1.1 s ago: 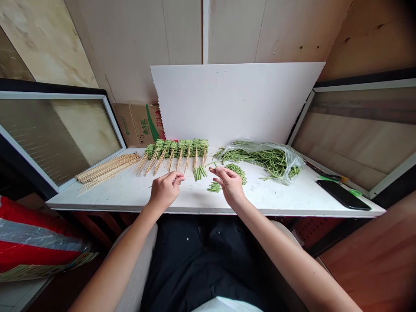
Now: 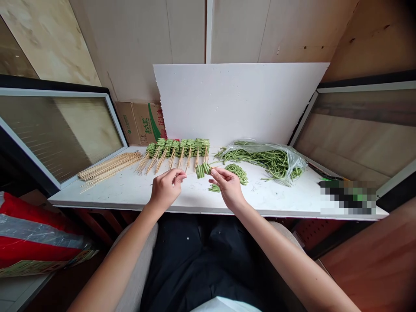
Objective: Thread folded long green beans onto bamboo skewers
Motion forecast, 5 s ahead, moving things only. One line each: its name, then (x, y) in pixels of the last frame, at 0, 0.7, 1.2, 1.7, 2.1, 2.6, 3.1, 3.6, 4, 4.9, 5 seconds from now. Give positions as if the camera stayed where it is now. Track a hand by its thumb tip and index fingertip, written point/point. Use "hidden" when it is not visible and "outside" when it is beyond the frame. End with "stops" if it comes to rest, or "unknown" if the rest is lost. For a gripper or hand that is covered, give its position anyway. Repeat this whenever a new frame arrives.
short green bean piece: (211, 170) (241, 170) (240, 169) hidden hidden hidden hidden hidden hidden hidden hidden
short green bean piece: hidden hidden hidden hidden (220, 182) (222, 165) (220, 167) (219, 167) (218, 168) (215, 167) (218, 172)
right hand: (212, 172)/(211, 171) (242, 169)/(240, 170) (241, 167)/(240, 168) (222, 175)/(223, 175) (220, 180)/(219, 181) (224, 166)/(221, 167) (222, 167)/(217, 167) (221, 168)/(218, 169) (219, 168)/(217, 169) (217, 169)/(214, 169) (217, 175)/(216, 174)

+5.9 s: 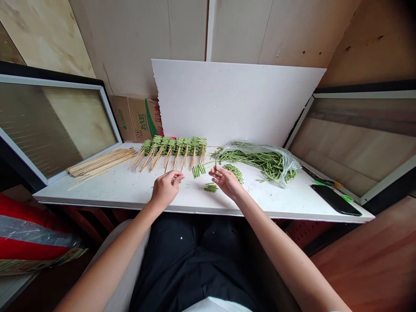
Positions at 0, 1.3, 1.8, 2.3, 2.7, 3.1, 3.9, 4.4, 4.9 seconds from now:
short green bean piece: (215, 167) (218, 167) (215, 169) (213, 170) (206, 173) (206, 172) (204, 174) (202, 169) (204, 170)
short green bean piece: hidden hidden hidden hidden hidden hidden (213, 184) (213, 171) (215, 169)
right hand: (216, 167)/(213, 169) (218, 168)/(217, 169) (216, 170)/(215, 172) (214, 172)/(213, 174) (208, 176)/(208, 175) (208, 178)/(208, 174) (215, 184)/(212, 185) (215, 172)/(213, 172) (217, 169)/(213, 170)

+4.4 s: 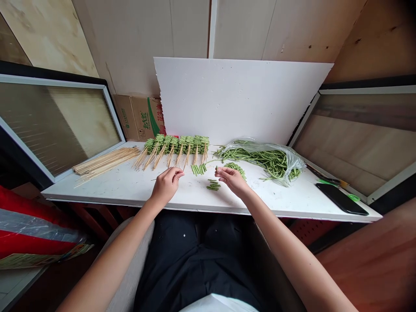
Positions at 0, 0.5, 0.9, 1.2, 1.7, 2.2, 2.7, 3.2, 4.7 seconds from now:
short green bean piece: (216, 170) (218, 167) (218, 168) (218, 168) (218, 169) (217, 171) (216, 169) (209, 172) (207, 166)
right hand: (218, 170)/(216, 171) (220, 167)/(216, 168) (219, 167)/(216, 167) (219, 168)/(217, 168) (218, 169)/(218, 171) (218, 170)/(218, 174) (219, 168)/(217, 170) (216, 168)/(215, 172) (218, 182)/(214, 182)

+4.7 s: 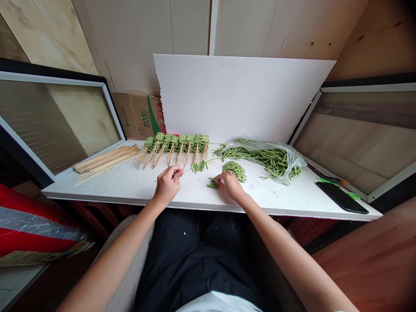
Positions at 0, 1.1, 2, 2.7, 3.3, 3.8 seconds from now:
short green bean piece: (214, 180) (218, 168) (217, 167) (216, 167) (213, 171) (211, 170)
right hand: (218, 181)/(215, 180) (221, 167)/(217, 168) (219, 167)/(217, 168) (218, 167)/(216, 169) (213, 170)/(213, 172) (211, 171)/(210, 174)

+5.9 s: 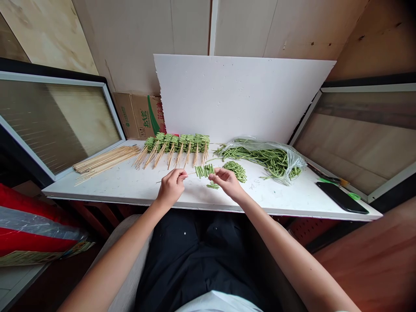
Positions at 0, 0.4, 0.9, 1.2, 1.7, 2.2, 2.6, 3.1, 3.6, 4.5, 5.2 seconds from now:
bamboo skewer with green bean pieces: (194, 173) (194, 175) (188, 169) (183, 169) (182, 168) (183, 168) (186, 170) (187, 172) (189, 169) (192, 170) (193, 172)
short green bean piece: (213, 171) (209, 175) (208, 176) (238, 166) (239, 160) hidden hidden hidden hidden hidden hidden
short green bean piece: hidden hidden hidden hidden hidden hidden (215, 181) (214, 181) (218, 164) stops
left hand: (183, 173)/(186, 176) (184, 175)/(188, 177) (179, 173)/(181, 173) (174, 171)/(176, 171) (174, 171)/(175, 172) (176, 172)/(179, 171) (179, 174)/(182, 173) (181, 175)/(183, 175) (182, 173)/(184, 173) (186, 174)/(188, 175) (186, 176)/(189, 177)
right hand: (210, 176)/(212, 177) (209, 175)/(208, 178) (209, 178)/(209, 180) (236, 166)/(236, 165) (242, 163)/(237, 162) (228, 174)/(222, 175) (218, 176)/(213, 172) (215, 178)/(215, 180) (219, 166)/(216, 167) stops

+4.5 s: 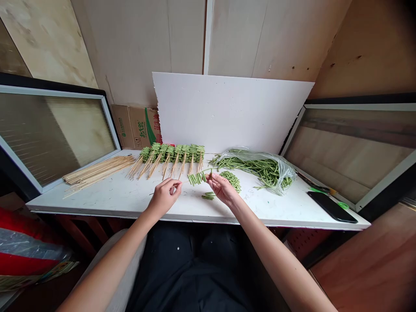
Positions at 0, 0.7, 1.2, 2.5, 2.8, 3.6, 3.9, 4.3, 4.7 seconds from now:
short green bean piece: (211, 173) (210, 176) (208, 180) (200, 176) (200, 177) (207, 175) stops
short green bean piece: hidden hidden hidden (210, 194) (209, 194) (214, 174) stops
right hand: (212, 175)/(210, 175) (212, 176)/(211, 177) (209, 179)/(210, 182) (208, 186)/(208, 184) (208, 192)/(210, 193) (215, 175)/(214, 177) stops

